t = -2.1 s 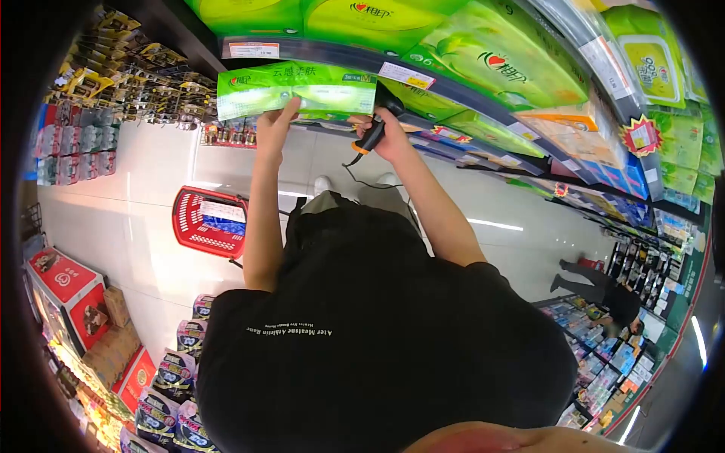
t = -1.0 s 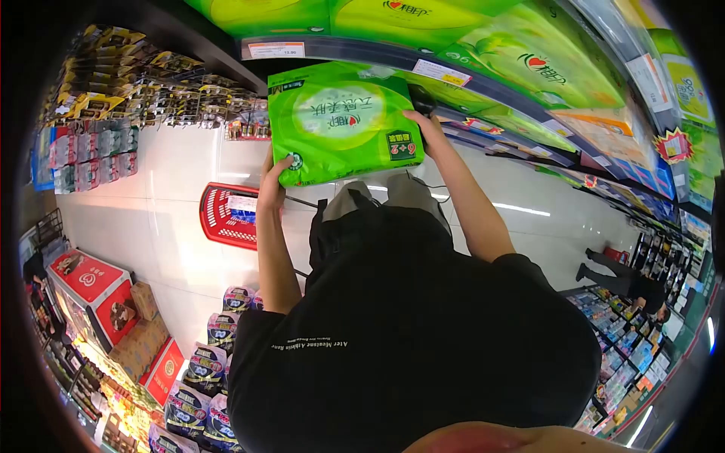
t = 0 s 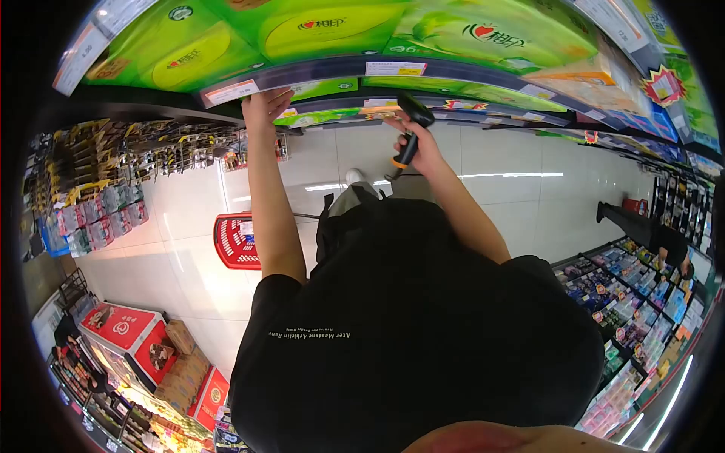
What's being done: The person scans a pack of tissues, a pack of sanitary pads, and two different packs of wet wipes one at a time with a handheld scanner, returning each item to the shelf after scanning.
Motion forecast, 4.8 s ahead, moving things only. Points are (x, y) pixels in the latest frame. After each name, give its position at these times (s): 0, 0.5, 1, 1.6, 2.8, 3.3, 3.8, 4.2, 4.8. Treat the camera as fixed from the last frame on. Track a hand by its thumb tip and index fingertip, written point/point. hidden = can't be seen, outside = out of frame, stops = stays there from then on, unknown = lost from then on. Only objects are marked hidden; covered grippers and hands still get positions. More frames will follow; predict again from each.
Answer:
black handheld barcode scanner: (412, 127) (449, 158) (472, 161) (511, 154) (524, 169) (524, 221) (504, 262) (496, 272) (496, 258)
green tissue pack with white oval: (317, 88) (313, 92) (303, 92) stops
green tissue pack with yellow oval: (413, 84) (413, 84) (413, 84) (442, 85) (450, 165) (444, 208) (437, 253) (425, 260) (420, 240)
left hand: (261, 78)/(279, 84) (263, 82)/(265, 79) (394, 92)/(397, 94) (412, 72)/(413, 78) (408, 207)/(408, 184) (392, 240)/(394, 214) (387, 273)/(388, 243) (379, 276)/(381, 249) (383, 253)/(386, 233)
right hand: (407, 123)/(398, 115) (443, 155)/(439, 149) (465, 159)/(461, 152) (506, 150)/(501, 145) (527, 187)/(522, 166) (526, 240)/(524, 216) (503, 279)/(504, 259) (492, 289)/(494, 267) (490, 275)/(496, 254)

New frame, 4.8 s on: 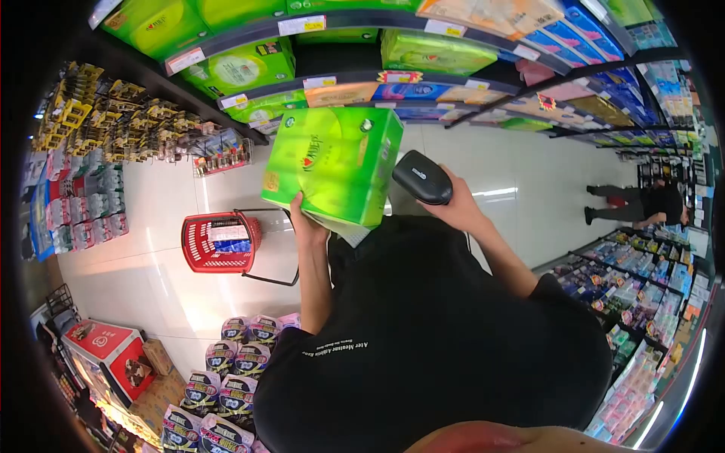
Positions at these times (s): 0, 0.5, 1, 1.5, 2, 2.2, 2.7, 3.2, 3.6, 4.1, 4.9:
black handheld barcode scanner: (424, 179) (422, 121) (416, 91) (413, 71) (436, 72) (441, 72) (466, 75) (504, 90) (502, 93) (511, 113) (518, 161)
green tissue pack with yellow oval: (331, 165) (340, 107) (340, 81) (330, 70) (340, 57) (348, 52) stops
wide light green tissue pack: (436, 54) (436, 54) (436, 54) (436, 54) (436, 54) (436, 54) (436, 54) (438, 70) (443, 80) (453, 100) (393, 184)
left hand: (301, 193)/(310, 179) (330, 123)/(329, 122) (342, 89)/(336, 88) (336, 61)/(330, 76) (332, 44)/(332, 54) (337, 41)/(337, 49) (418, 45)/(415, 54) (421, 68)/(402, 70) (410, 61)/(406, 61) (439, 107)/(429, 104) (331, 201)/(343, 183)
right hand: (421, 201)/(424, 175) (414, 118)/(408, 123) (410, 94)/(404, 96) (408, 74)/(399, 75) (432, 75)/(425, 77) (438, 78)/(433, 81) (476, 90)/(470, 83) (500, 92)/(494, 85) (501, 87)/(490, 88) (506, 106)/(495, 107) (508, 189)/(499, 171)

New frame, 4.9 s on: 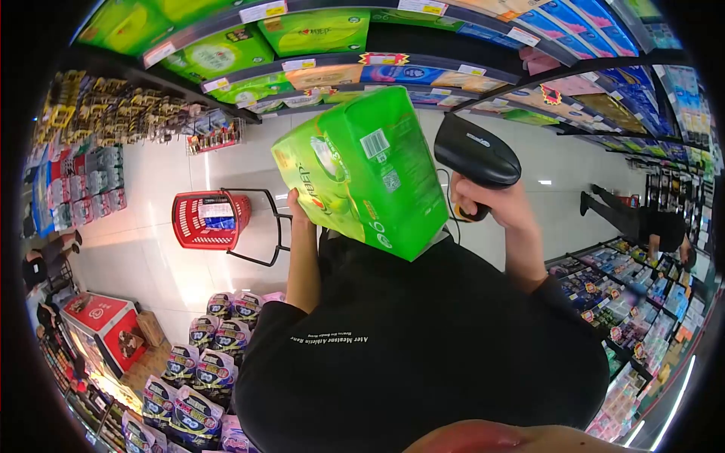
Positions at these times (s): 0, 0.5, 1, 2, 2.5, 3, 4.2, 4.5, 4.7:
black handheld barcode scanner: (477, 159) (443, 204) (440, 209) (491, 185) (495, 125) (506, 72) (495, 59) (493, 78) (477, 84)
wide light green tissue pack: (362, 172) (349, 181) (351, 179) (365, 172) (415, 125) (442, 56) (428, 36) stops
left hand: (292, 189)/(309, 169) (282, 212)/(294, 181) (275, 208)/(290, 180) (287, 200)/(302, 179) (373, 150)/(362, 137) (404, 51)/(393, 47) (394, 72)/(382, 69) (378, 116)/(373, 114) (354, 126)/(353, 124)
right hand: (459, 192)/(453, 169) (430, 237)/(421, 215) (429, 247)/(416, 215) (462, 213)/(461, 178) (483, 126)/(476, 123) (500, 65)/(491, 65) (488, 49)/(483, 51) (484, 74)/(482, 73) (467, 83)/(467, 82)

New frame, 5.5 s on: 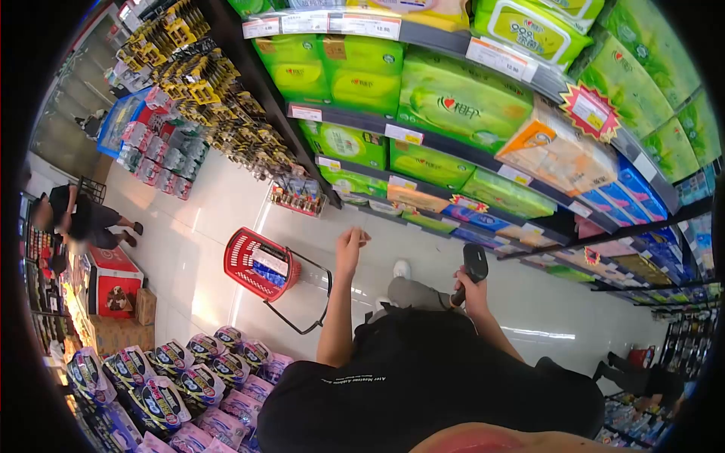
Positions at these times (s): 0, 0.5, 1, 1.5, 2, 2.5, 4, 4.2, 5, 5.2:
black handheld barcode scanner: (473, 268) (471, 219) (477, 209) (452, 203) (447, 209) (444, 206) (319, 185) (304, 212) (285, 241) (288, 240)
green tissue pack with yellow oval: (293, 70) (293, 70) (294, 69) (290, 74) (283, 89) (288, 116) (297, 214) (289, 217) (285, 244) (285, 245)
left hand: (357, 229)/(365, 237) (264, 56)/(276, 59) (265, 47)/(268, 54) (256, 82)/(264, 83) (230, 83)/(245, 92) (264, 119)/(264, 119) (269, 235)/(286, 224) (261, 240)/(280, 227) (255, 266)/(272, 246) (255, 267)/(272, 247)
right hand: (459, 274)/(460, 268) (459, 224)/(458, 220) (466, 213)/(465, 211) (443, 215)/(444, 215) (436, 222)/(438, 220) (433, 216)/(434, 215) (306, 196)/(312, 188) (295, 233)/(297, 225) (276, 262)/(278, 247) (279, 261)/(282, 249)

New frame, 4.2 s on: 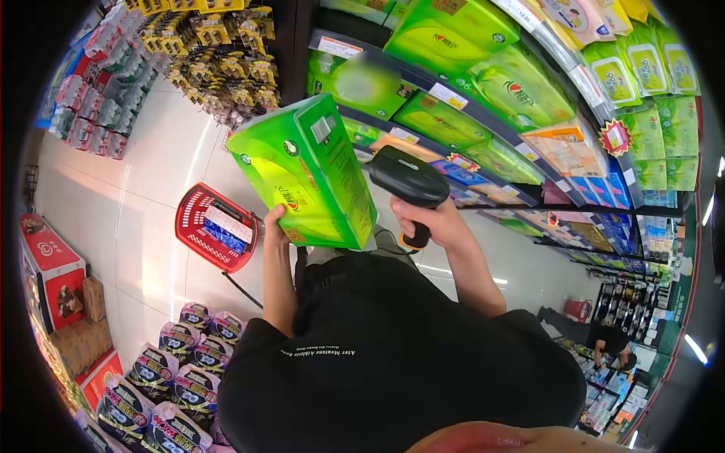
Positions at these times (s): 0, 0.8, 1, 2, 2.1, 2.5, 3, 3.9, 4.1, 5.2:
black handheld barcode scanner: (410, 185) (396, 222) (399, 221) (407, 167) (402, 149) (408, 79) (408, 82) (440, 77) (433, 81) (422, 61)
green tissue pack with yellow oval: (304, 173) (307, 209) (307, 212) (339, 160) (328, 141) (329, 64) (328, 69) (344, 3) (338, 6) outside
left hand: (279, 207)/(296, 187) (280, 245)/(293, 214) (282, 247)/(294, 215) (314, 233)/(285, 189) (312, 216)/(282, 183) (299, 111)/(285, 93) (282, 98)/(278, 92) outside outside (413, 5)/outside
right hand: (399, 210)/(393, 198) (383, 250)/(374, 229) (386, 249)/(380, 231) (380, 187)/(381, 158) (375, 172)/(379, 140) (379, 91)/(384, 71) (386, 93)/(386, 77) (421, 85)/(421, 65) (416, 88)/(424, 61) (414, 77)/(412, 62)

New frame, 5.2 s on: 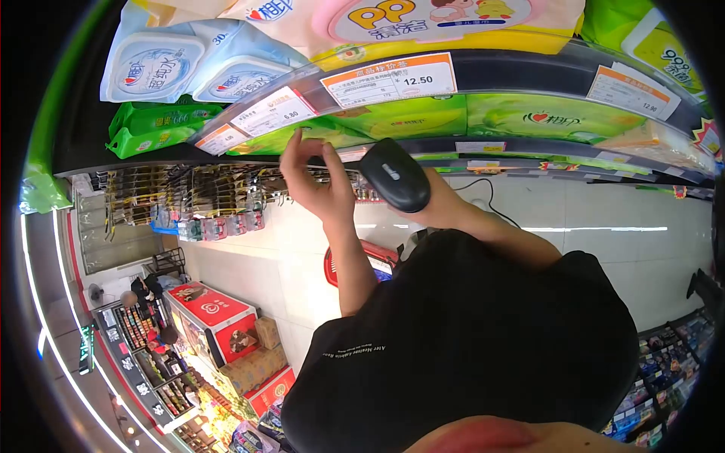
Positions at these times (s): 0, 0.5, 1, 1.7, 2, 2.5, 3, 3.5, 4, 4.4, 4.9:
black handheld barcode scanner: (395, 176) (477, 171) (505, 175) (497, 212) (510, 263) (470, 331) (468, 358) (486, 368) (491, 338) (477, 290) (494, 218)
green tissue pack with yellow oval: (402, 118) (403, 118) (402, 176) (418, 202) (421, 227) (426, 262) (426, 277) (444, 287) (423, 276) (430, 263) (421, 200)
left hand: (330, 144)/(292, 131) (382, 147)/(335, 121) (311, 204)/(332, 183) (381, 224)/(397, 203) (382, 251)/(401, 222) (386, 282)/(409, 254) (384, 299)/(406, 271) (399, 308)/(417, 280) (380, 295)/(403, 277) (399, 289)/(394, 260) (410, 263)/(385, 218)
right hand: (391, 209)/(385, 187) (461, 202)/(451, 168) (501, 197)/(474, 158) (488, 240)/(491, 209) (492, 283)/(492, 262) (457, 346)/(456, 325) (456, 368)/(451, 344) (474, 376)/(474, 365) (474, 345)/(478, 330) (453, 301)/(463, 274) (462, 243)/(476, 206)

